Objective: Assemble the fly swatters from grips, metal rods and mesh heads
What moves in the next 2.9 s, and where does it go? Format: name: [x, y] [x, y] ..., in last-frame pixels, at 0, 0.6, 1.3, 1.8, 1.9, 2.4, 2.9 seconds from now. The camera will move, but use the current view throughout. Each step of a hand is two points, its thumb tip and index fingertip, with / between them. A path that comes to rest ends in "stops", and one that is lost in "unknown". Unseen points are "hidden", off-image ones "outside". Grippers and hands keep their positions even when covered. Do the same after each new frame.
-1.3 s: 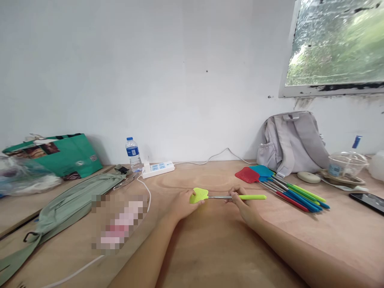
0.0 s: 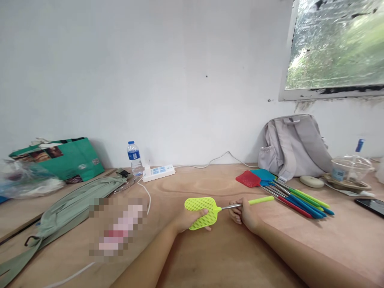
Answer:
lime green fly swatter: [229, 207] [230, 208] [215, 196] [256, 164] [277, 176] [278, 180] [284, 184]
left hand: [210, 211]/[213, 210] [211, 210]/[214, 209] [184, 192]/[188, 191] [172, 189]/[178, 187] [170, 190]/[175, 188] [175, 193]/[175, 192] [190, 202]/[191, 203]
right hand: [235, 201]/[239, 212] [233, 204]/[237, 215] [237, 201]/[239, 197] [272, 180]/[267, 173] [291, 186]/[288, 183] [268, 186]/[266, 186] unknown

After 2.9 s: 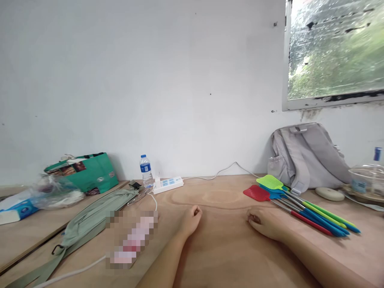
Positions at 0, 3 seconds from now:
left hand: [199, 214]/[200, 215] [220, 216]/[222, 213]

